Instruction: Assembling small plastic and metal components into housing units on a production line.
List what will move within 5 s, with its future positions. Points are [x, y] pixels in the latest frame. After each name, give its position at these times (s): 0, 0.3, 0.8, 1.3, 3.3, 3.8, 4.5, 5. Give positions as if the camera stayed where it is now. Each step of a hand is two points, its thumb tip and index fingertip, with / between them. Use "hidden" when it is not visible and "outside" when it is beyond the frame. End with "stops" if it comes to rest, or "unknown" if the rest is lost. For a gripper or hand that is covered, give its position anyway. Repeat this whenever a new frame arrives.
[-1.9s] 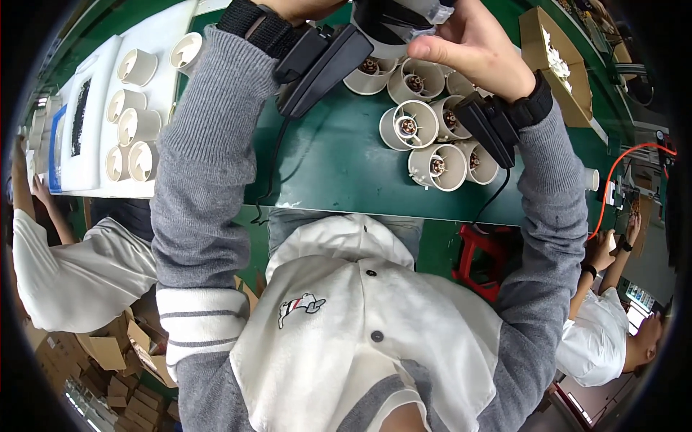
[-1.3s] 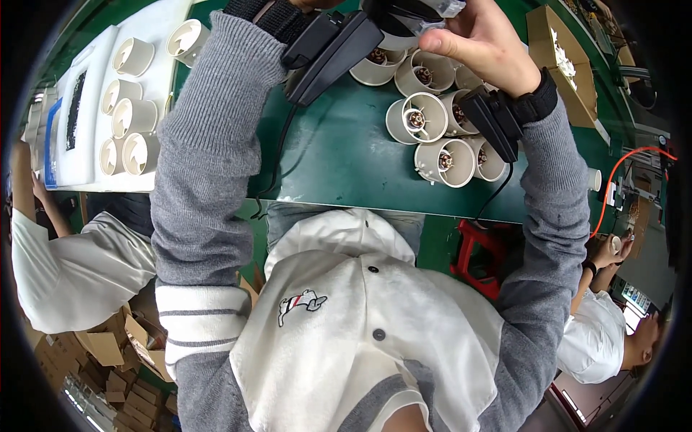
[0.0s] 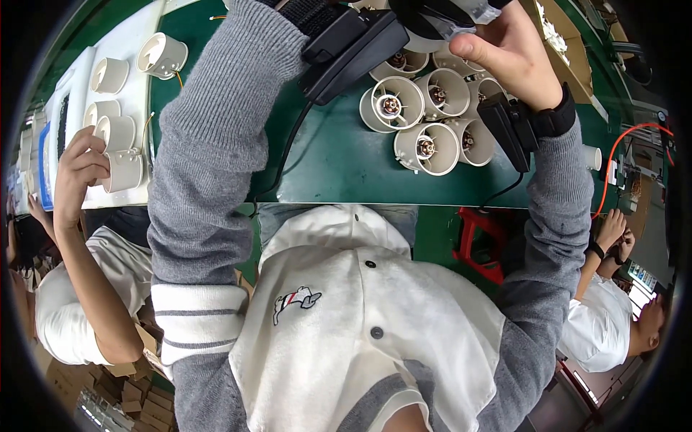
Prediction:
grey cylindrical device with black tape and cable: [441, 13] [437, 16] [465, 10] [451, 6] [462, 4] [462, 11] [499, 4] [515, 5]
right hand: [510, 107]/outside [483, 86]/outside [460, 45]/outside [470, 9]/outside [511, 27]/outside [477, 15]/outside [506, 20]/outside [547, 56]/outside

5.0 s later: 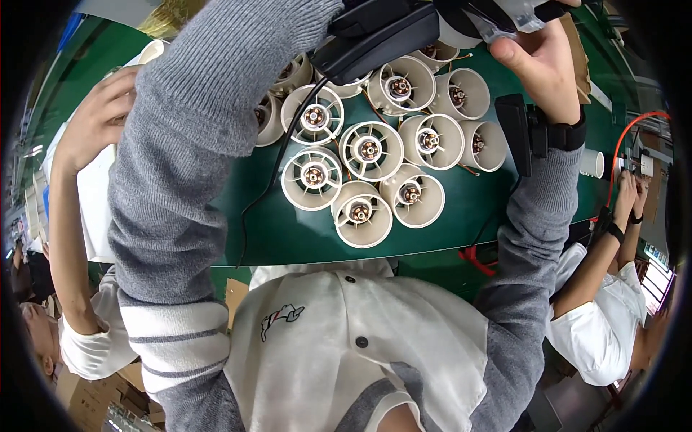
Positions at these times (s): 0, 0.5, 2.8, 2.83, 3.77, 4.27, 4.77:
grey cylindrical device with black tape and cable: [487, 15] [477, 20] [480, 43] [484, 46] [469, 57] [475, 67] [471, 67]

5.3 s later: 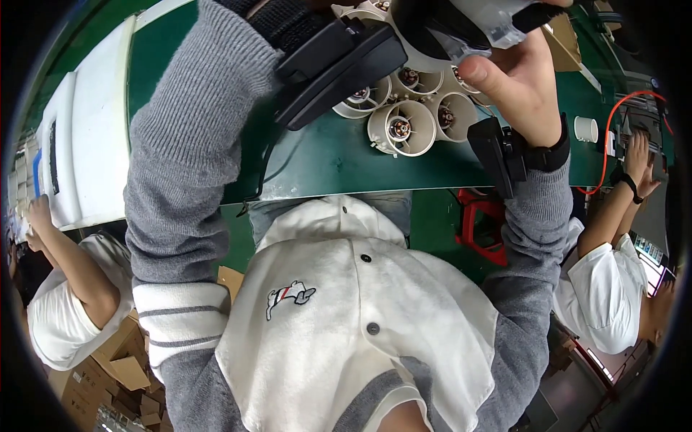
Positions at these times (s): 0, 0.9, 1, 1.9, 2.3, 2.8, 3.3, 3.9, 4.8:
grey cylindrical device with black tape and cable: [460, 22] [436, 28] [436, 29] [469, 70] [460, 69] [456, 67] [502, 62] [494, 68] [518, 40]
left hand: [565, 8]/outside outside outside [543, 10]/outside [569, 55]/[547, 1] [573, 60]/[554, 3] [601, 77]/[586, 22] [594, 89]/[577, 25] unknown

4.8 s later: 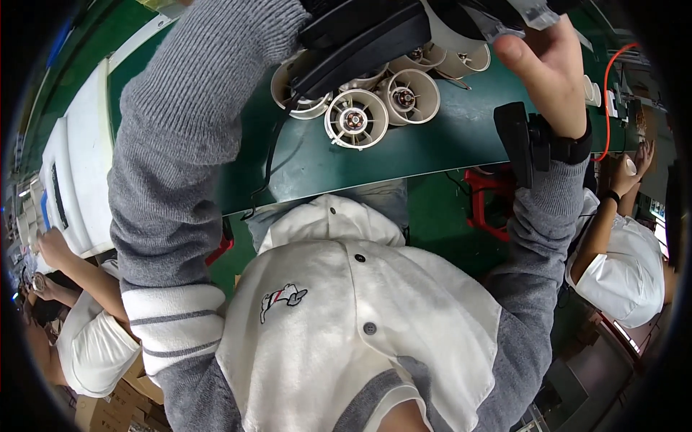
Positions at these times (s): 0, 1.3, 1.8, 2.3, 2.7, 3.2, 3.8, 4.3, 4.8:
grey cylindrical device with black tape and cable: [487, 15] [471, 19] outside outside outside outside [505, 21] [503, 34] [497, 34]
right hand: [503, 60]/outside [513, 94]/outside unknown

